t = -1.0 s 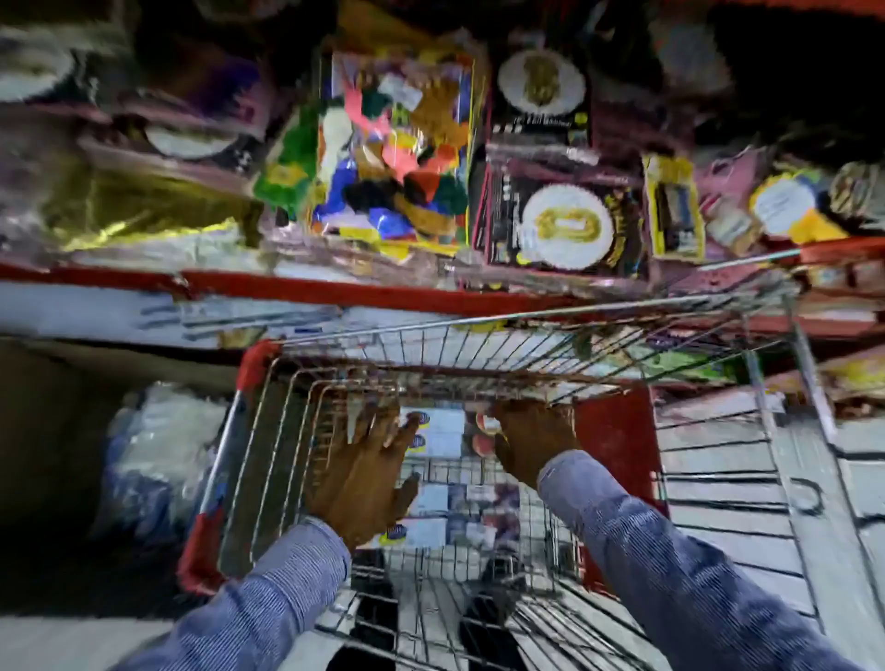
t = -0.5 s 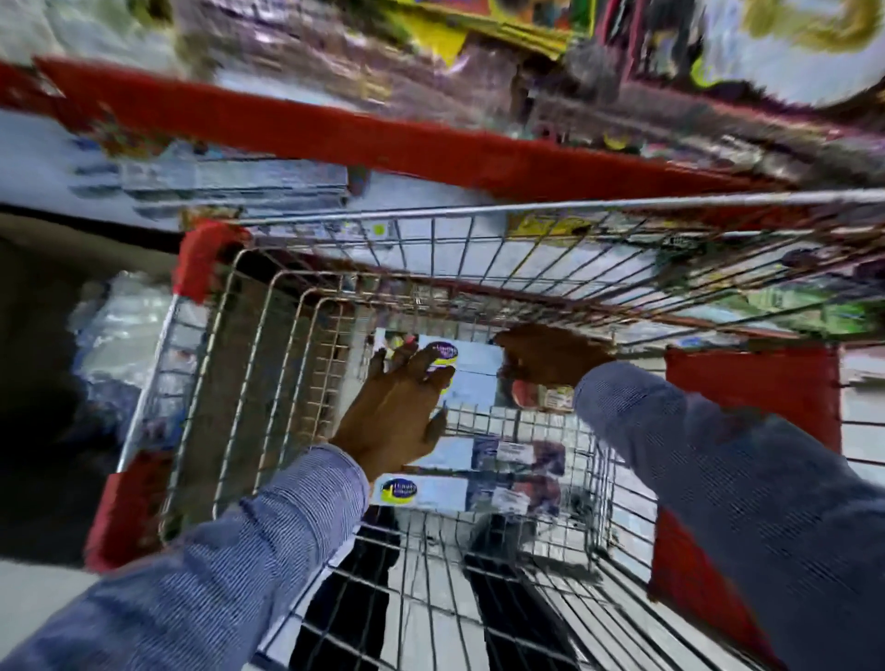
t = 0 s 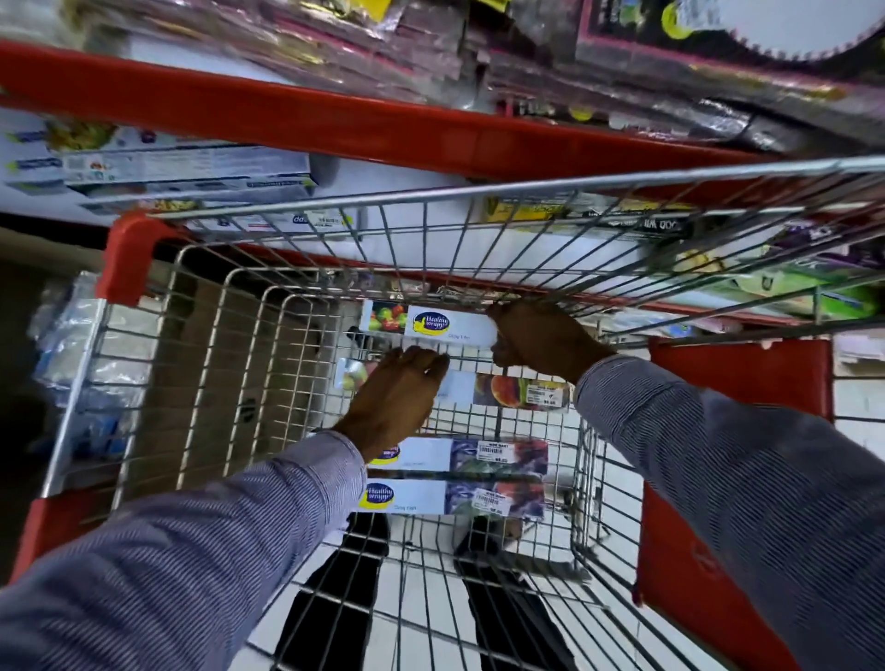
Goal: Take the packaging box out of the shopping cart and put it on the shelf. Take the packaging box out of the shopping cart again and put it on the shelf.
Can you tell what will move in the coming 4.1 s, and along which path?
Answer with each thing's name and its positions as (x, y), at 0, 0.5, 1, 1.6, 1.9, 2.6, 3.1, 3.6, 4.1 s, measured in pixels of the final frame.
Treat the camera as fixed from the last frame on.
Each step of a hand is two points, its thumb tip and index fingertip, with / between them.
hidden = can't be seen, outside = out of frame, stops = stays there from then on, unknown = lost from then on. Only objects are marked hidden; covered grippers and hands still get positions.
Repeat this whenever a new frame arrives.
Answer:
white cling film box with fruit pictures: (454, 386) (441, 408) hidden hidden hidden hidden hidden hidden hidden
left hand: (420, 392)/(439, 351) (399, 448)/(422, 374) unknown
right hand: (499, 346)/(501, 323) (511, 361)/(505, 314) unknown

